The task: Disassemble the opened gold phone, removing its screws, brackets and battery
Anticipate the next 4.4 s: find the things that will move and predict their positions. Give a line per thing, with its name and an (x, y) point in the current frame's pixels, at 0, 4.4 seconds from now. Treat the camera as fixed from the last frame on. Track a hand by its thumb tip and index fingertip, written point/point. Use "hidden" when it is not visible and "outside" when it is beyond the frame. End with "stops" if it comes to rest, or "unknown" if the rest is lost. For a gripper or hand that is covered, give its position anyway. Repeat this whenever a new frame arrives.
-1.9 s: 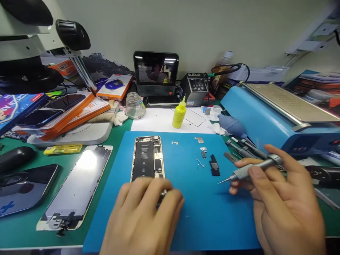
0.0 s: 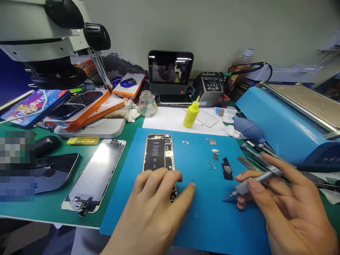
silver precision screwdriver: (253, 183) (194, 173)
left hand: (185, 194)/(191, 184) (154, 186)/(161, 179)
right hand: (246, 177)/(261, 153) (181, 175)/(193, 149)

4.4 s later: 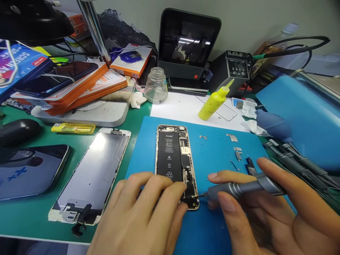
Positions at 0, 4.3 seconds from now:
silver precision screwdriver: (242, 190) outside
left hand: (176, 196)/(182, 186) (206, 196)/(218, 194)
right hand: (215, 186)/(238, 155) outside

